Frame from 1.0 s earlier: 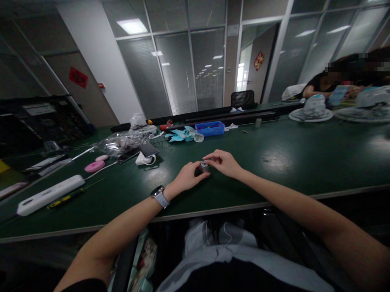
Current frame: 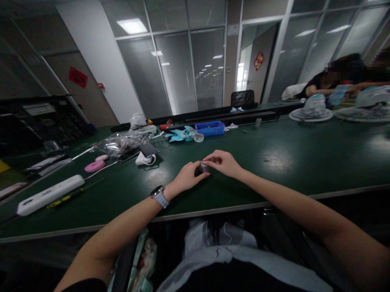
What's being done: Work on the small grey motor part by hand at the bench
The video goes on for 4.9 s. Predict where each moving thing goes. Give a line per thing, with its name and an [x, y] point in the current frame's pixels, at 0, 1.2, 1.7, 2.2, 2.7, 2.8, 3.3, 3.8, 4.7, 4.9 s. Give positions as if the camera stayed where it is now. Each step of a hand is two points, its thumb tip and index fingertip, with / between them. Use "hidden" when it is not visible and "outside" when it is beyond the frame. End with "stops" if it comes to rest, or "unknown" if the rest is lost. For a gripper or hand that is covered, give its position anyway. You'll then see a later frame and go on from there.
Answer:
left hand: [210, 175]/[206, 169] [210, 176]/[206, 169] [203, 169]/[199, 162] [204, 171]/[201, 163] [210, 176]/[207, 167] [210, 176]/[207, 168] [210, 176]/[208, 168] [210, 176]/[208, 167] [203, 170]/[200, 163] [203, 170]/[200, 163]
right hand: [205, 163]/[203, 161] [206, 159]/[205, 159] [210, 169]/[210, 168] [209, 163]/[208, 163] [207, 163]/[203, 163] [206, 164]/[203, 164] [204, 165]/[207, 164] [205, 162]/[205, 162] [212, 172]/[210, 167] [212, 173]/[208, 166]

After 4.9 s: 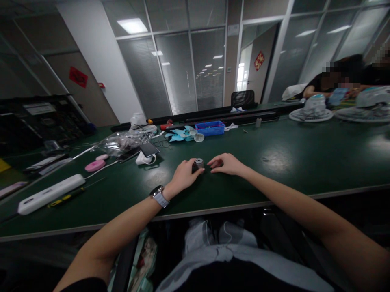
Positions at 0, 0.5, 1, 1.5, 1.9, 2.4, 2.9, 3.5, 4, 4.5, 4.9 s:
small grey cylindrical motor part: [199, 163] [205, 167] [207, 168] [207, 168] [207, 168] [202, 165] [202, 165] [207, 168] stops
left hand: [203, 170]/[200, 163] [209, 175]/[206, 165] [210, 177]/[209, 166] [211, 177]/[208, 168] [211, 176]/[208, 167] [206, 172]/[203, 163] [207, 173]/[205, 164] [211, 177]/[208, 166] stops
right hand: [212, 172]/[208, 166] [209, 162]/[204, 155] [208, 162]/[203, 160] [208, 165]/[203, 158] [211, 157]/[207, 153] [214, 172]/[208, 166] [211, 162]/[209, 158] [209, 163]/[206, 162] stops

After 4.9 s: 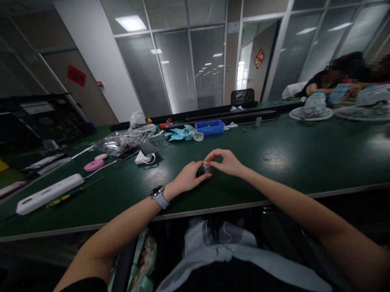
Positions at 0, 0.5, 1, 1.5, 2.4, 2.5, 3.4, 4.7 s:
right hand: [207, 163]/[206, 162] [208, 157]/[209, 147] [212, 165]/[209, 155] [212, 168]/[209, 161] [205, 161]/[206, 160] stops

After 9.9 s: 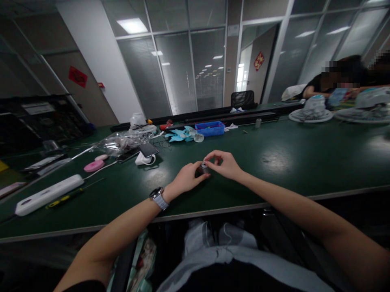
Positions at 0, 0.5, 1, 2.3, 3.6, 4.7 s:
right hand: [206, 163]/[205, 160] [212, 160]/[211, 158] [214, 169]/[209, 166] [208, 163]/[205, 159] [205, 164]/[204, 160] [205, 164]/[205, 161]

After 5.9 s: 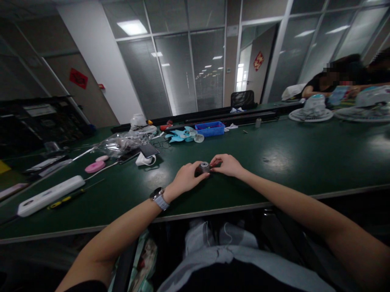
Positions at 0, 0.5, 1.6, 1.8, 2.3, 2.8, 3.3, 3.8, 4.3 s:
right hand: [212, 170]/[211, 166] [206, 162]/[208, 161] [206, 163]/[205, 166] stops

